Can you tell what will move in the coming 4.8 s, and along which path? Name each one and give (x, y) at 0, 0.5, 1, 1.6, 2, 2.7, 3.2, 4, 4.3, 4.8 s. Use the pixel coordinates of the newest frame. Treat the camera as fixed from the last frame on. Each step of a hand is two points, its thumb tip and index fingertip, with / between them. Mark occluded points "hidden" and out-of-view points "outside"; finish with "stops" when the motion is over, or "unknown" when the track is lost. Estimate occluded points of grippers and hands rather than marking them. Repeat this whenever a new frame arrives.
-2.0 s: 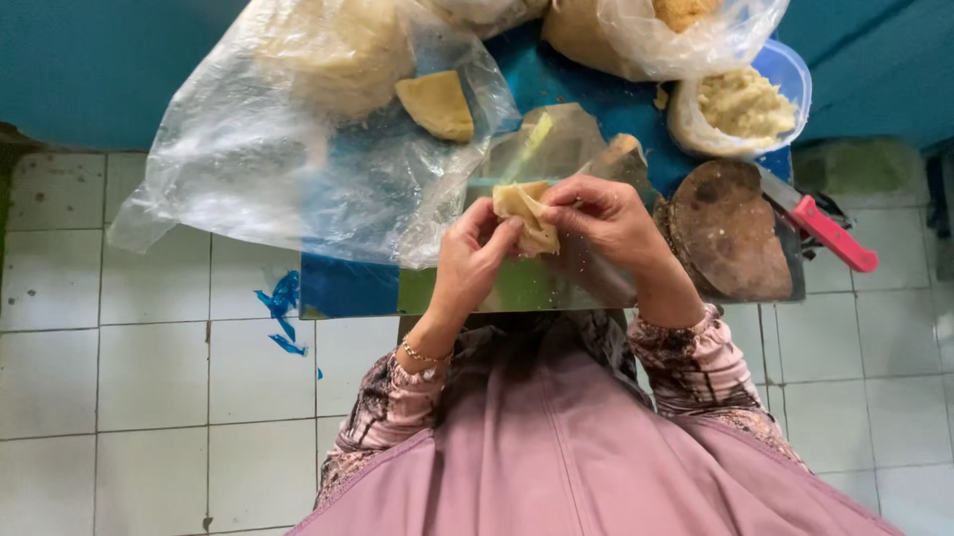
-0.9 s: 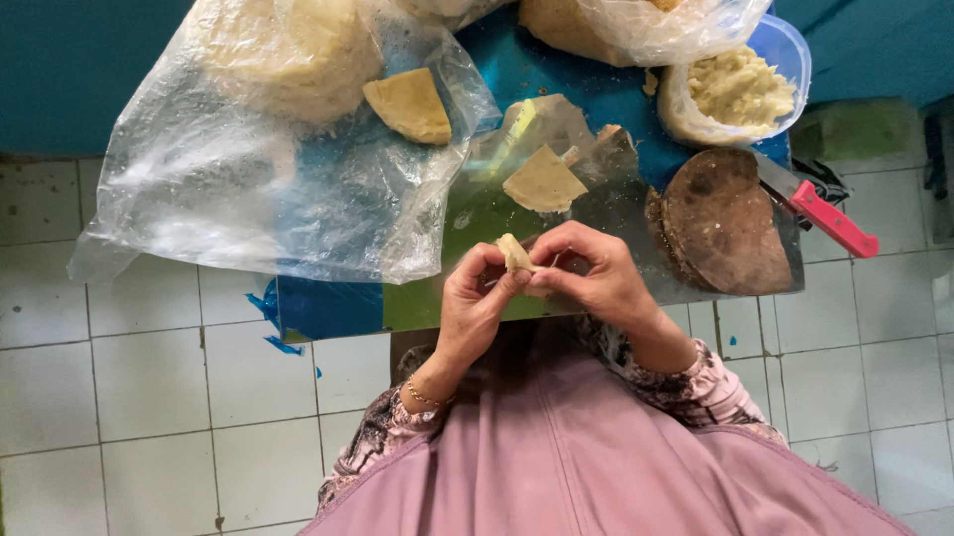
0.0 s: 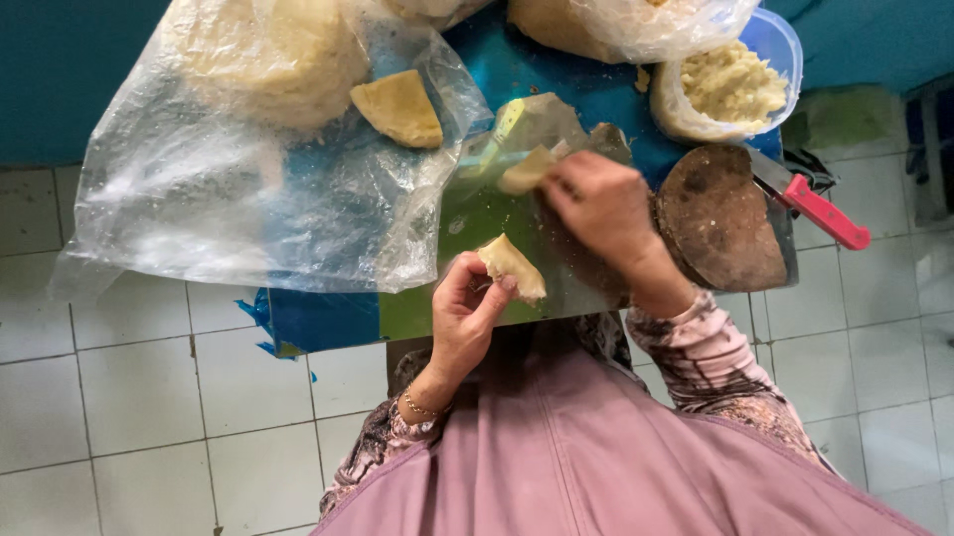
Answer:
small stack of pastry wrappers: (511, 266) (508, 277) (510, 263) (514, 262) (518, 267) (518, 269) (515, 271) (485, 276) (494, 278) (513, 279)
thin triangular pastry wrapper: hidden hidden hidden hidden hidden hidden (533, 287) (520, 199) (527, 198) (538, 191)
left hand: (509, 282)/(501, 275) (508, 288)/(499, 281) (507, 276)/(502, 268) (517, 282)/(511, 273) (516, 281)/(515, 272) (518, 283)/(518, 277) (518, 279)/(511, 274) (477, 286)/(471, 277) (488, 286)/(482, 278) (512, 282)/(508, 279)
right hand: (547, 181)/(553, 172) (564, 183)/(546, 169) (525, 278)/(522, 261) (540, 288)/(536, 277) (542, 278)/(536, 264) (538, 284)/(535, 270) (544, 268)/(538, 261) (554, 195)/(550, 185) (540, 223)/(531, 196) (531, 277)/(526, 268)

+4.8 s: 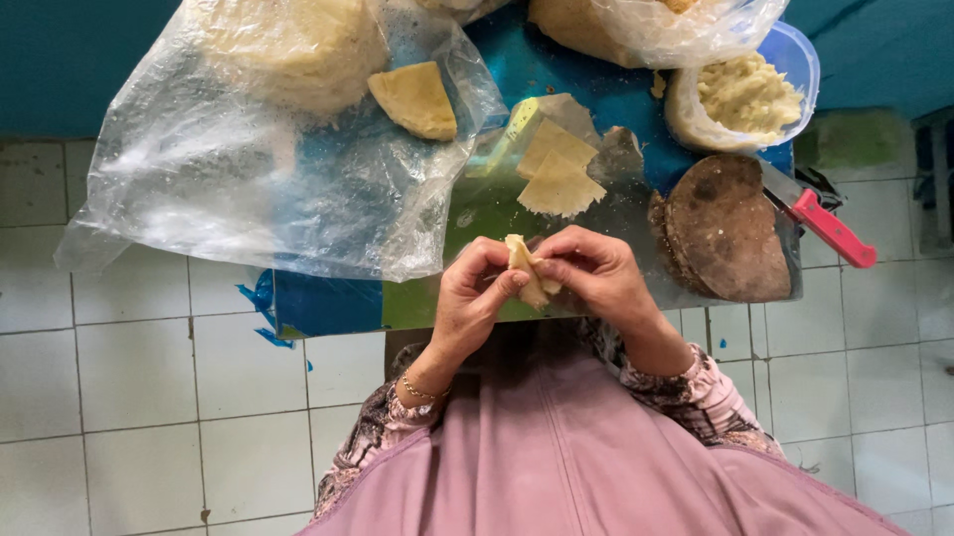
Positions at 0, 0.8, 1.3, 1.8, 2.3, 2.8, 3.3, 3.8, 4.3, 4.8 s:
small stack of pastry wrappers: (525, 270) (495, 267) (511, 269) (531, 272) (531, 273) (496, 278) (508, 281) (530, 292) (524, 291) (492, 288)
thin triangular pastry wrapper: (543, 278) (611, 181) (556, 206) (566, 199) stops
thin triangular pastry wrapper: hidden hidden hidden hidden (549, 289) (629, 208) (560, 230) (567, 221) stops
thin triangular pastry wrapper: hidden hidden hidden hidden hidden hidden hidden hidden (562, 274) (574, 238)
left hand: (524, 272)/(520, 269) (479, 268)/(475, 262) (503, 268)/(498, 267) (536, 297)/(525, 273) (531, 279)/(519, 272) (484, 281)/(475, 268) (503, 286)/(491, 275) (532, 305)/(519, 291) (514, 293)/(504, 285) (481, 289)/(469, 276)
right hand: (543, 269)/(539, 259) (632, 194)/(632, 185) (566, 248)/(556, 225) (545, 280)/(544, 270) (560, 275)/(550, 272) (636, 224)/(628, 215) (576, 260)/(566, 239) (550, 303)/(542, 291) (594, 268)/(579, 262) (599, 265)/(593, 255)

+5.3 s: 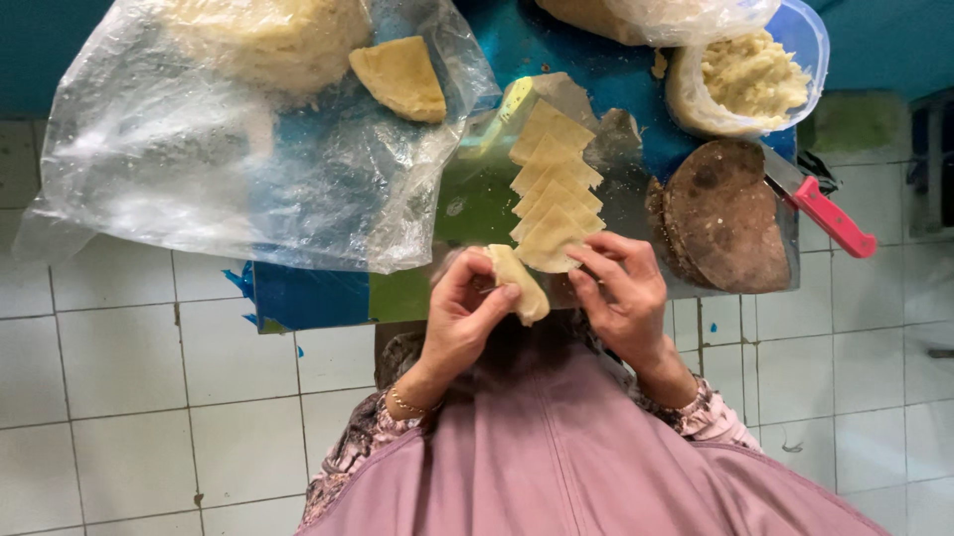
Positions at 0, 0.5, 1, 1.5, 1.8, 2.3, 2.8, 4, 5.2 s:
small stack of pastry wrappers: (517, 281) (530, 295) (481, 285) (467, 278) (481, 259) (439, 178) (407, 85) stops
thin triangular pastry wrapper: hidden (543, 307) (608, 241) (549, 264) (554, 264) (561, 268) stops
left hand: (514, 288)/(501, 278) (529, 304)/(519, 295) (472, 287)/(456, 269) (465, 281)/(449, 263) (468, 286)/(455, 258) (428, 209)/(407, 179) (527, 305)/(527, 275) (539, 295)/(544, 270) (533, 224)/(544, 188)
right hand: (576, 267)/(576, 246) (557, 293)/(546, 293) (642, 246)/(628, 235) (562, 295)/(557, 279) (564, 294)/(565, 275) (478, 153)/(475, 140) (643, 87)/(664, 18) (593, 259)/(540, 245) (605, 164)/(535, 153)

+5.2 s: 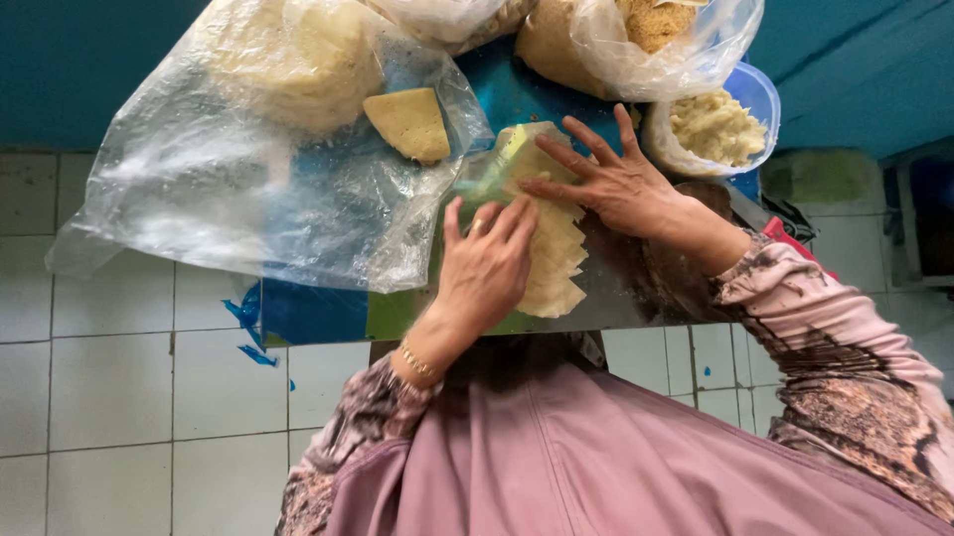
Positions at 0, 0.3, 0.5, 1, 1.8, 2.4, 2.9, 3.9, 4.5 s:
left hand: (521, 250)/(532, 217) (520, 225)/(522, 211) (524, 223)/(529, 208) (521, 225)/(530, 206) (518, 230)/(529, 208) (515, 228)/(528, 204) (512, 230)/(525, 209) (519, 217)/(527, 190) (515, 294)/(520, 285)
right hand: (590, 199)/(525, 187) (569, 166)/(528, 155) (568, 155)/(538, 131) (582, 199)/(538, 181) (589, 181)/(544, 166) (583, 140)/(544, 118) (597, 173)/(561, 148) (603, 227)/(566, 203) (578, 332)/(569, 293)

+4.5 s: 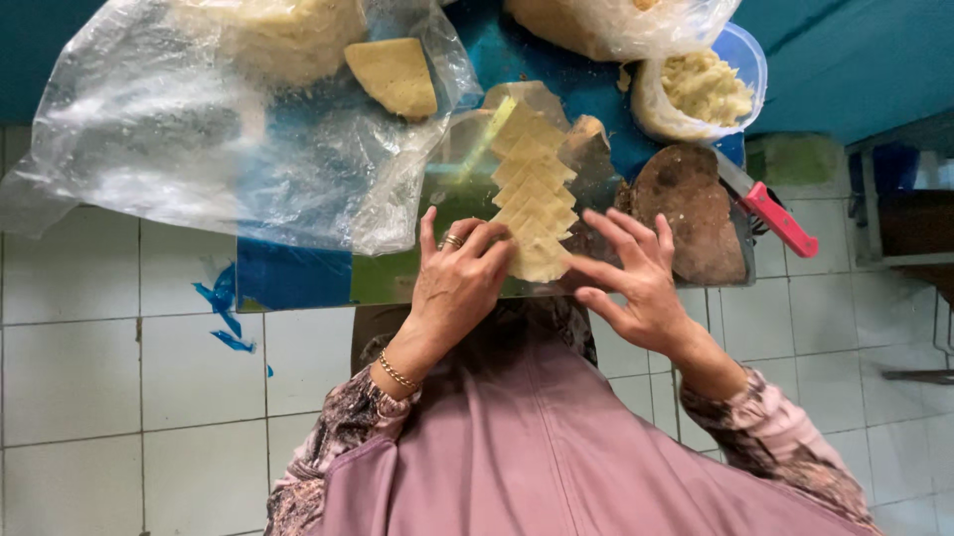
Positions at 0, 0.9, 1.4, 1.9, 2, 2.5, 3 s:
small cream plastic spoon: hidden hidden outside outside outside (634, 2) outside
right hand: (567, 296)/(558, 257) (654, 119)/(695, 88) outside unknown

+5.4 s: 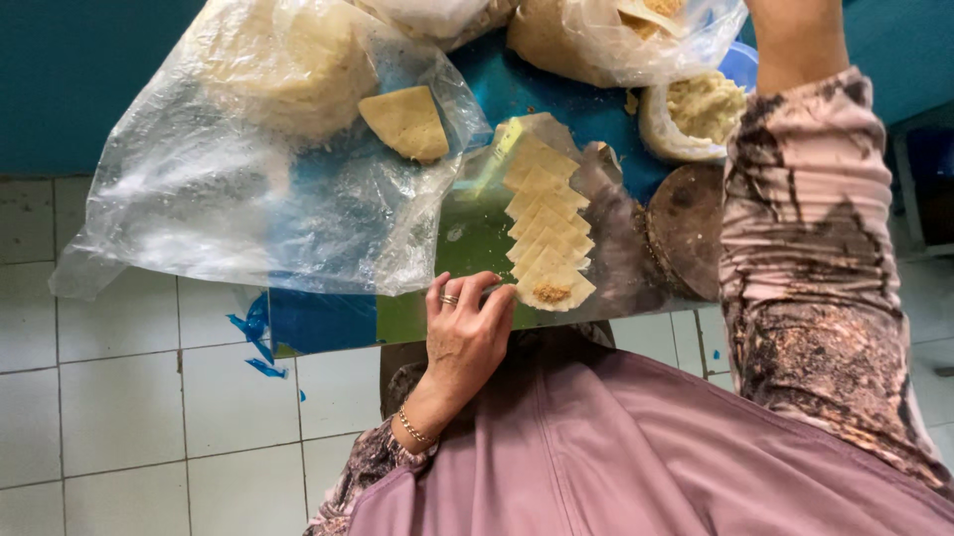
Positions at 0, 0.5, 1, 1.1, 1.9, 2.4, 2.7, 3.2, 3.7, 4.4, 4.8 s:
thin triangular pastry wrapper: (555, 287) (555, 287) (555, 287) (555, 287) (557, 287) (550, 281) (551, 293) (548, 293) (550, 306) stops
left hand: (509, 302)/(511, 291) (507, 304)/(511, 290) (506, 299)/(507, 286) (508, 298)/(503, 285) (541, 306)/(539, 296) (526, 307)/(539, 292) (531, 312)/(540, 303) (532, 305)/(533, 299) (542, 322)/(535, 319) (537, 329)/(537, 318) (533, 327)/(539, 316)

